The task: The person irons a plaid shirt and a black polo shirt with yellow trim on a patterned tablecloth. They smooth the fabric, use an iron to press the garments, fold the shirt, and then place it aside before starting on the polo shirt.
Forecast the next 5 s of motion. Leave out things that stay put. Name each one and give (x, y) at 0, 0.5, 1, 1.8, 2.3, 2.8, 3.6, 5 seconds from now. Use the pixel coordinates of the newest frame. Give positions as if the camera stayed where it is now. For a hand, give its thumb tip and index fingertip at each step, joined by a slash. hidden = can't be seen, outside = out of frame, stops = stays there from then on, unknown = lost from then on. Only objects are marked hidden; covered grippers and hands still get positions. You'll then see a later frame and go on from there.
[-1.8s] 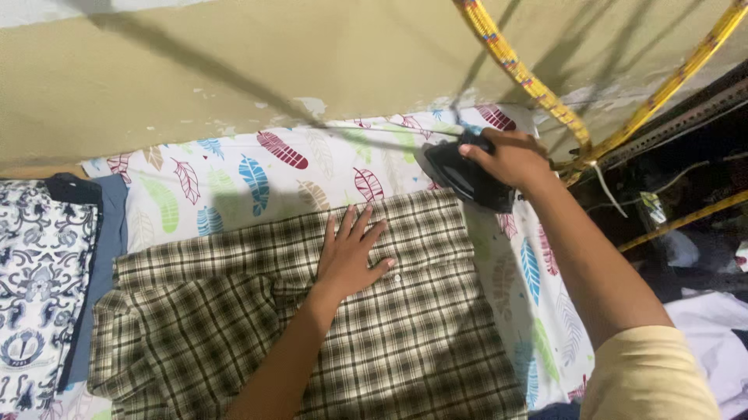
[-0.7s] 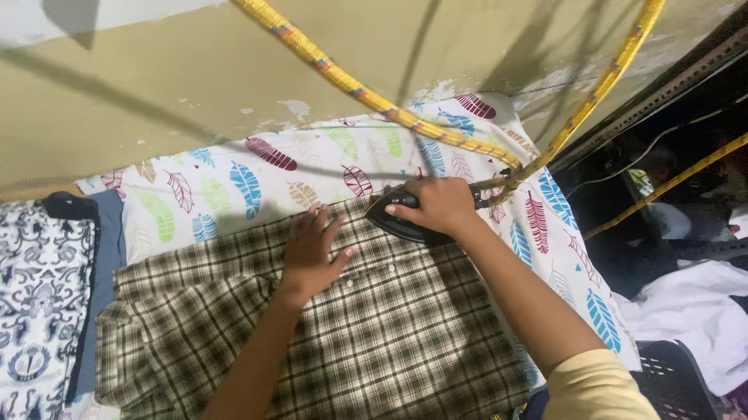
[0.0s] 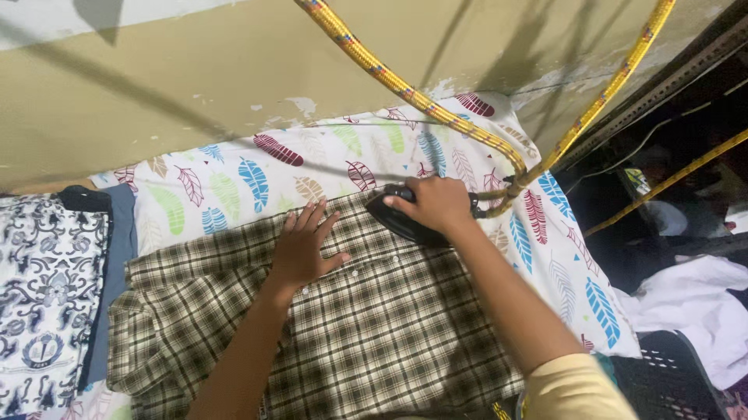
black steam iron: (415, 215) (404, 207) (422, 215) (357, 230) (204, 261) (137, 266) (324, 245) (422, 150)
left hand: (348, 260)/(335, 216) (347, 259)/(330, 214) (344, 254)/(327, 209) (159, 266)/(147, 257) (110, 267)/(115, 266) (171, 336)/(162, 333) (164, 314)/(152, 326) (283, 271)/(267, 243)
right hand: (385, 207)/(410, 195) (374, 192)/(401, 186) (396, 203)/(419, 188) (333, 223)/(357, 205) (162, 271)/(199, 241) (82, 273)/(142, 247) (298, 245)/(325, 221) (398, 143)/(423, 132)

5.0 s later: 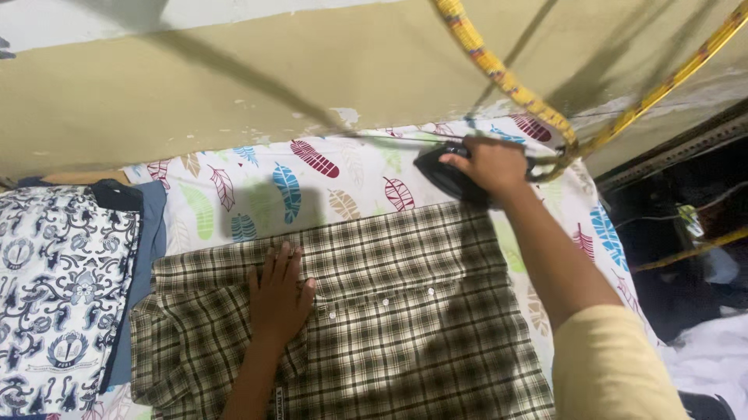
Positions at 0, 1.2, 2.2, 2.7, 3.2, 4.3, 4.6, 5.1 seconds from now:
black steam iron: (465, 170) (460, 152) (460, 152) (460, 152) (460, 152) (475, 156) (456, 169) (296, 249)
left hand: (309, 282)/(296, 250) (201, 361)/(210, 337) (201, 306)/(199, 279) (195, 320)/(187, 289) (262, 290)/(250, 259) (397, 300)/(390, 268) (397, 301)/(390, 269) (224, 333)/(212, 309)
right hand: (441, 161)/(467, 150) (333, 320)/(320, 294) (288, 275)/(278, 258) (278, 285)/(277, 257) (263, 306)/(271, 264) (464, 147)/(484, 123) (446, 158)/(463, 142) (273, 257)/(294, 220)

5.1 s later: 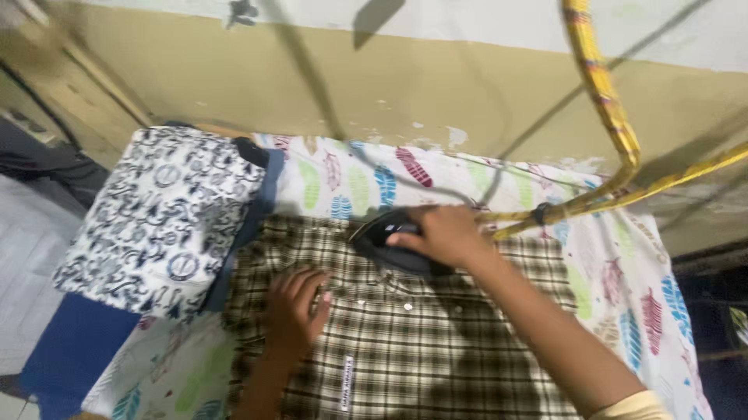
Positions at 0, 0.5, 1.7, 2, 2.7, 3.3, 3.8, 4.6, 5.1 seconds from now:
black steam iron: (404, 243) (343, 238) (340, 237) (356, 254) (307, 206) (415, 207) (535, 206) (591, 212) (591, 212)
plaid shirt: (403, 324) (403, 324) (403, 324) (403, 324) (403, 324) (403, 324) (403, 324) (422, 334) (428, 314)
left hand: (329, 296)/(327, 272) (296, 295)/(291, 280) (290, 292)/(284, 282) (291, 291)/(284, 283) (295, 290)/(285, 284) (297, 297)/(283, 287) (292, 299)/(282, 286) (294, 236)/(285, 228) (303, 194)/(294, 189)
right hand: (393, 243)/(410, 217) (312, 226)/(345, 218) (310, 229)/(345, 217) (332, 269)/(353, 240) (273, 197)/(310, 186) (395, 200)/(419, 184) (534, 201)/(546, 182) (543, 250)/(545, 237) (565, 228)/(568, 227)

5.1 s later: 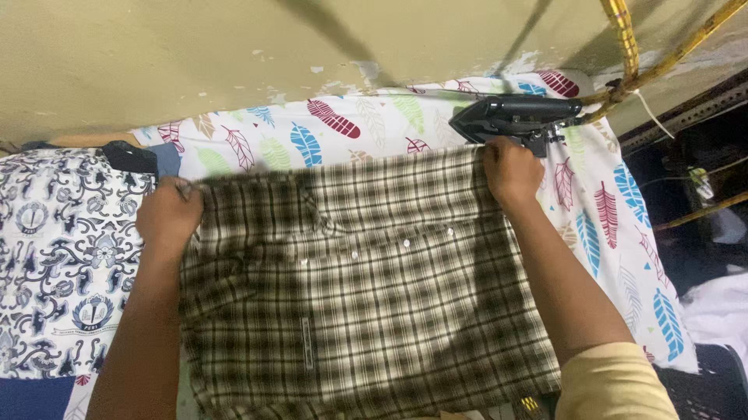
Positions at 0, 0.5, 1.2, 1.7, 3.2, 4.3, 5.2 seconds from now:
plaid shirt: (368, 280) (367, 287) (367, 287) (367, 287) (364, 252) (362, 240) (361, 237)
left hand: (196, 192)/(184, 189) (296, 303)/(291, 280) (364, 349)/(356, 308) (314, 370)/(308, 345) (198, 321)/(215, 291) (245, 207)/(260, 206) (258, 331)/(265, 296)
right hand: (488, 149)/(491, 147) (464, 268)/(464, 243) (392, 341)/(395, 295) (549, 337)/(573, 320) (561, 248)/(562, 243) (527, 239)/(544, 217) (552, 287)/(543, 261)

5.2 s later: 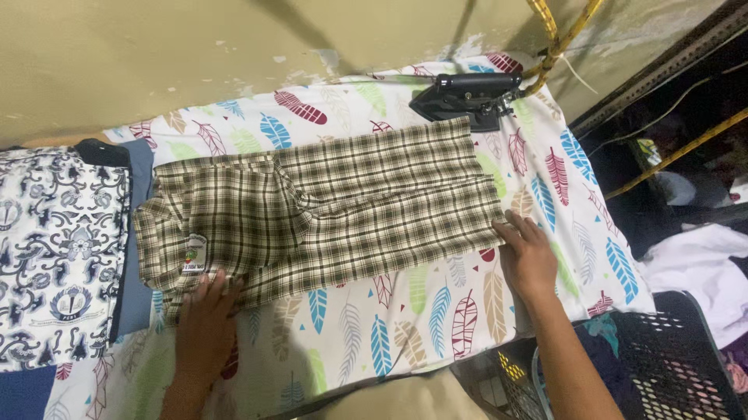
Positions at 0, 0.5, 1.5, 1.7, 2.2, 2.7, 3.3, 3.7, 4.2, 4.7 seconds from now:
black steam iron: (465, 100) (465, 100) (465, 100) (465, 100) (485, 109) (528, 139) (457, 203) (457, 206) (421, 223) (292, 264)
left hand: (231, 315)/(235, 280) (226, 318)/(228, 290) (380, 257)/(373, 229) (383, 259)/(377, 230) (384, 254)/(378, 227) (382, 249)/(375, 221) (349, 267)/(345, 234) (232, 317)/(230, 279) (174, 320)/(172, 314) (182, 329)/(166, 322)
right hand: (506, 245)/(495, 222) (501, 250)/(495, 220) (476, 198)/(483, 175) (472, 124)/(481, 92) (473, 103)/(481, 81) (524, 121)/(540, 102) (439, 194)/(459, 175) (443, 200)/(460, 181) (408, 228)/(427, 198) (254, 287)/(289, 260)

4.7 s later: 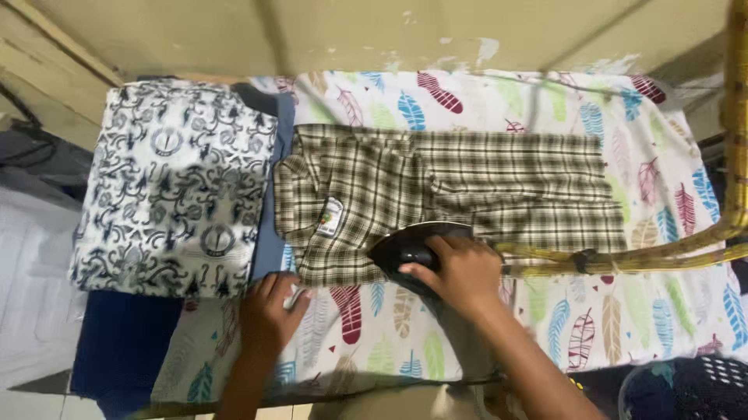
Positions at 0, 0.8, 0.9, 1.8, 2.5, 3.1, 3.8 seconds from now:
black steam iron: (423, 257) (353, 273) (354, 267) (571, 269) (613, 264) (643, 267) (486, 268)
left hand: (308, 299)/(294, 289) (296, 295)/(287, 295) (297, 295)/(289, 296) (298, 302)/(290, 293) (500, 279)/(497, 246) (375, 309)/(374, 282) (302, 308)/(283, 293)
right hand: (404, 275)/(433, 254) (326, 292)/(355, 259) (325, 291)/(352, 259) (559, 247)/(582, 241) (599, 241)/(612, 236) (642, 246)/(652, 238) (471, 274)/(495, 249)

